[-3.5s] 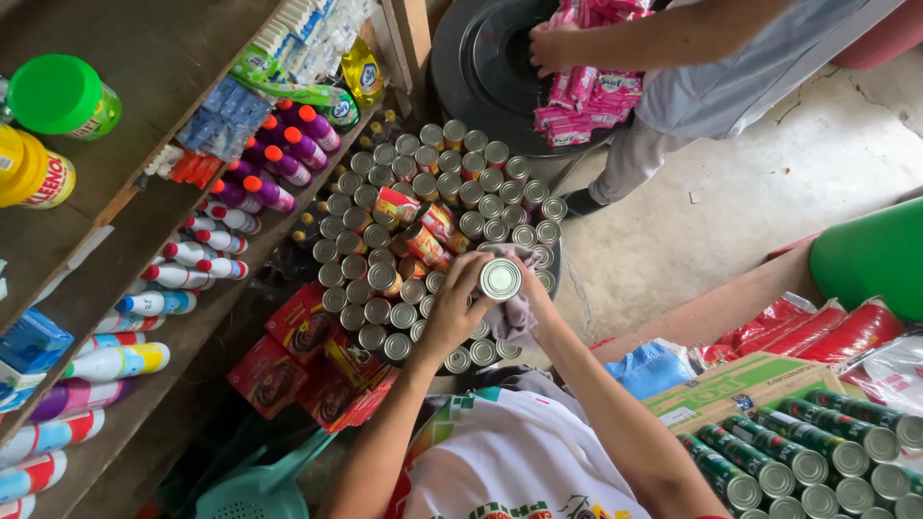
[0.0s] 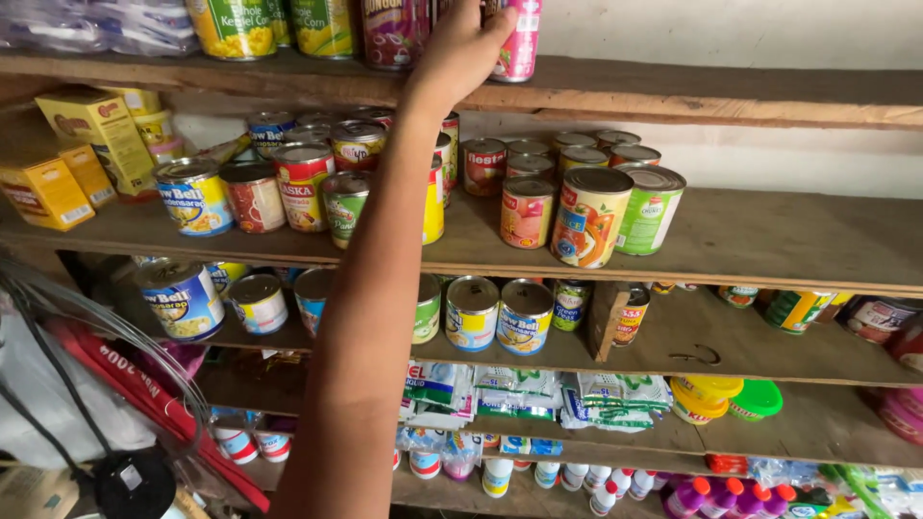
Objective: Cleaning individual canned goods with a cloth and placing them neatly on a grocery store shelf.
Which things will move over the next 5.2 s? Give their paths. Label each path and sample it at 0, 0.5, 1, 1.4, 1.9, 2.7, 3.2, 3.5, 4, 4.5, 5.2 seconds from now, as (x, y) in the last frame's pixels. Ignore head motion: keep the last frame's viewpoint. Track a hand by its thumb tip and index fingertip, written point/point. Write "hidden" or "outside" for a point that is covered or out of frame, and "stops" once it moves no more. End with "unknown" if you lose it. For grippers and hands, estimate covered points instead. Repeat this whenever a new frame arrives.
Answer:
pink Bongga can: (516, 40) (530, 43) (542, 94) hidden hidden hidden hidden hidden hidden hidden hidden
left hand: (516, 8)/outside (530, 27)/outside (534, 111)/(512, 87) (716, 418)/(702, 387) outside outside outside outside outside outside outside

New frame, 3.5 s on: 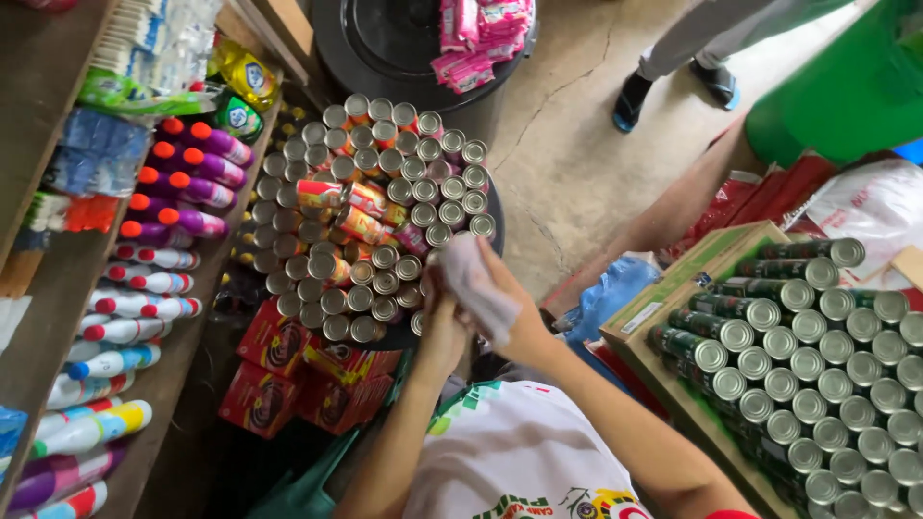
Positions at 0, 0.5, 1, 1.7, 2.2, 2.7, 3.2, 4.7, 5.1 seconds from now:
pink Bongga can: (440, 278) (455, 300) hidden hidden (425, 293) (436, 312) (427, 318) (445, 295) (450, 267)
light purple cloth: (479, 288) (478, 281) (440, 327) (431, 325) (468, 280) (437, 292) (424, 297) (443, 244) (482, 249)
left hand: (450, 283)/(444, 261) (435, 283)/(458, 264) (430, 309)/(449, 285) (412, 314)/(429, 288) (397, 292)/(425, 268) (424, 304)/(430, 284) (404, 311)/(430, 285) (432, 296)/(425, 267) (462, 288)/(428, 252)
right hand: (467, 318)/(463, 277) (461, 318)/(452, 273) (451, 365)/(423, 330) (453, 349)/(420, 315) (469, 295)/(460, 286) (443, 316)/(430, 278) (428, 324)/(406, 295) (452, 265)/(439, 256) (492, 251)/(479, 244)

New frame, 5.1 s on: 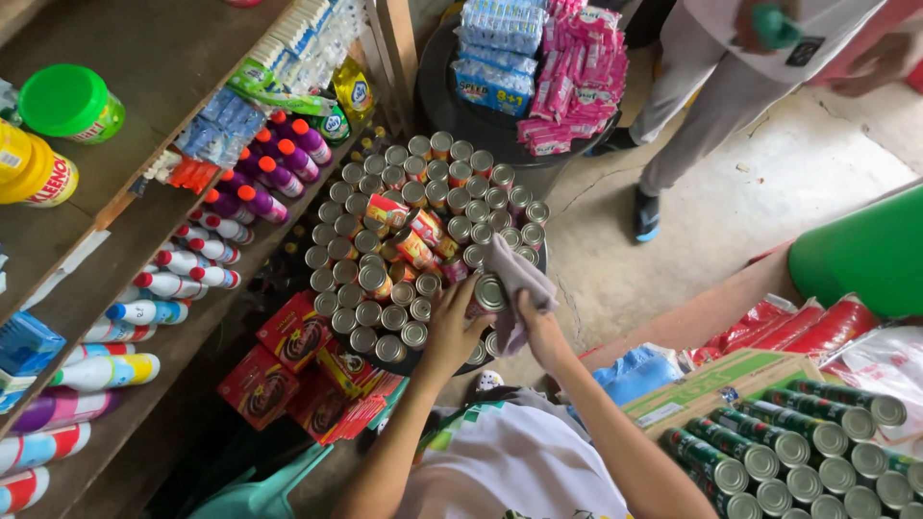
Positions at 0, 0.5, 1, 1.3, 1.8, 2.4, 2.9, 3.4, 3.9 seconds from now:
pink Bongga can: (489, 293) (481, 305) (465, 278) (463, 275) (411, 274) (400, 350) (382, 357) (31, 372) hidden
light purple cloth: (519, 285) (499, 283) (496, 311) (501, 311) (494, 293) (452, 334) (447, 353) stops
left hand: (495, 315)/(472, 273) (487, 319)/(472, 283) (460, 291)/(460, 267) (458, 288)/(450, 259) (397, 279)/(397, 253) (385, 354)/(387, 325) (339, 377)/(308, 326) outside unknown
right hand: (527, 291)/(515, 283) (496, 303)/(494, 284) (521, 294)/(492, 293) (526, 292)/(498, 284) (487, 294)/(489, 274) (447, 342)/(431, 329) (398, 380)/(383, 350) (65, 399)/(20, 348) unknown

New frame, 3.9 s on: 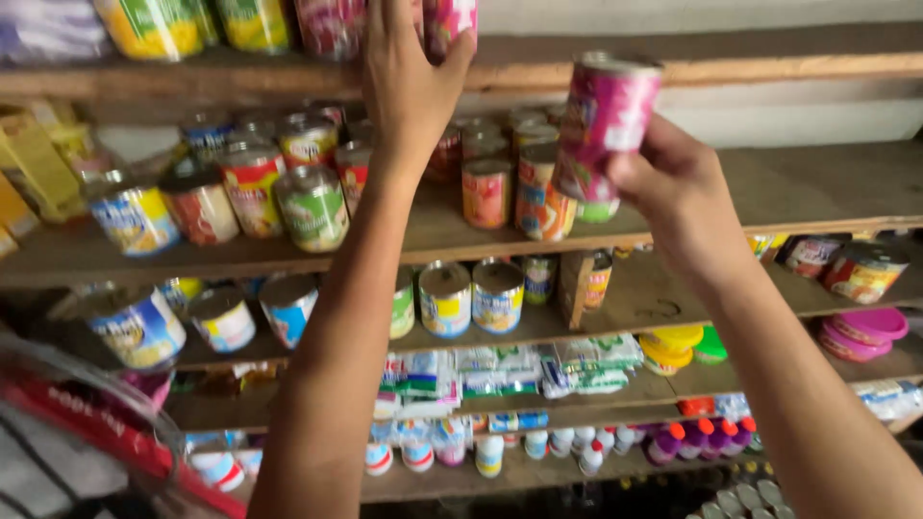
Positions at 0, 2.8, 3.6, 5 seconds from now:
right hand: (613, 164)/(594, 127) outside outside outside

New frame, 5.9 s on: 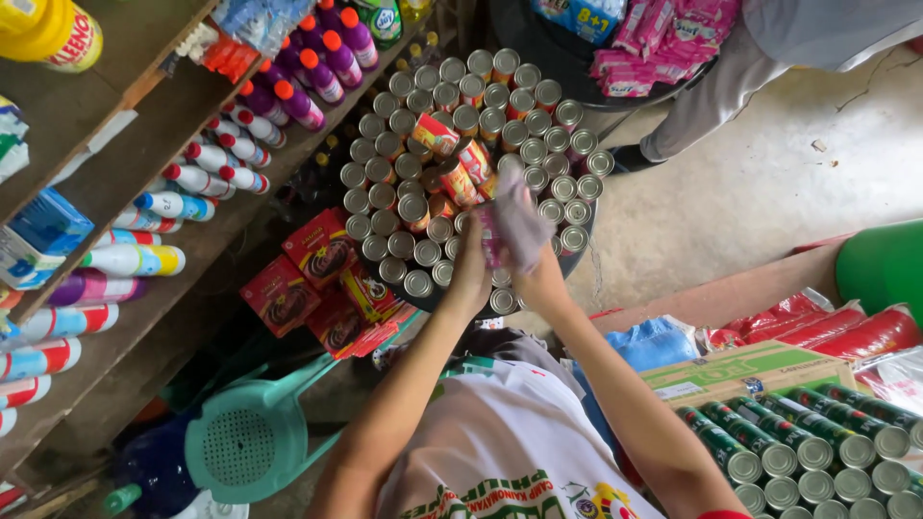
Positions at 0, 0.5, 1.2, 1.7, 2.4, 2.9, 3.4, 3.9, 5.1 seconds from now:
pink Bongga can: (492, 238) (483, 213) (498, 245) (490, 252) (474, 254) (475, 251) (458, 215) (471, 223) (468, 220)
light purple cloth: (521, 219) (495, 256) (542, 227) (525, 233) (515, 258) (507, 258) stops
left hand: (483, 222)/(496, 209) (472, 230)/(490, 210) (477, 229)/(505, 223) (481, 243)/(494, 225) (489, 266)/(474, 218) (499, 283)/(494, 237) (443, 218)/(475, 211) (455, 224)/(491, 223) (457, 222)/(484, 226)
right hand: (499, 252)/(507, 211) (495, 273)/(498, 234) (515, 264)/(519, 228) (501, 266)/(504, 234) (521, 289)/(514, 270) (521, 276)/(500, 244) (499, 275)/(498, 236) (499, 298)/(488, 266) (514, 304)/(502, 283)

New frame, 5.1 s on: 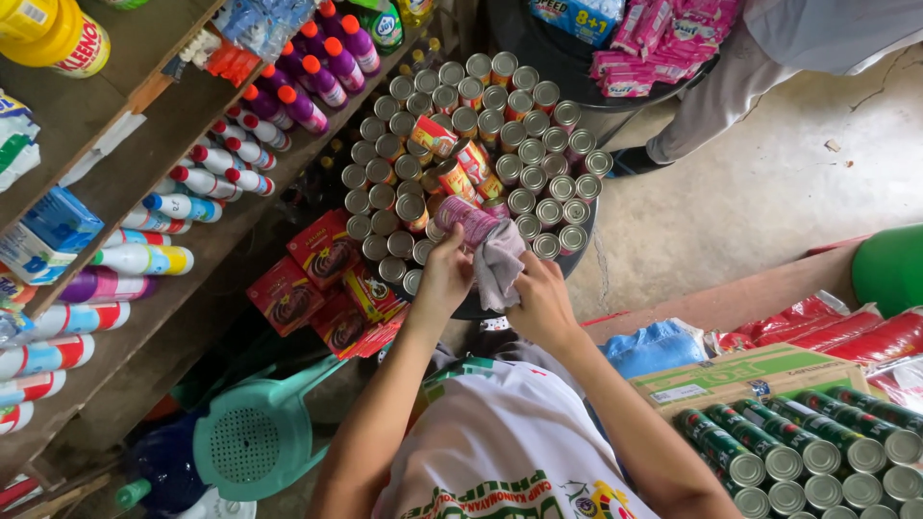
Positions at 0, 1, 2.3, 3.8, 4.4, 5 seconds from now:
pink Bongga can: (467, 222) (477, 237) (137, 217) hidden hidden hidden
light purple cloth: (499, 264) (528, 234) (418, 351) hidden hidden hidden
left hand: (456, 225)/(483, 228) (471, 240)/(472, 220) (114, 252)/(68, 203) unknown
right hand: (512, 304)/(500, 283) (518, 271)/(518, 245) (187, 251)/(154, 211) unknown

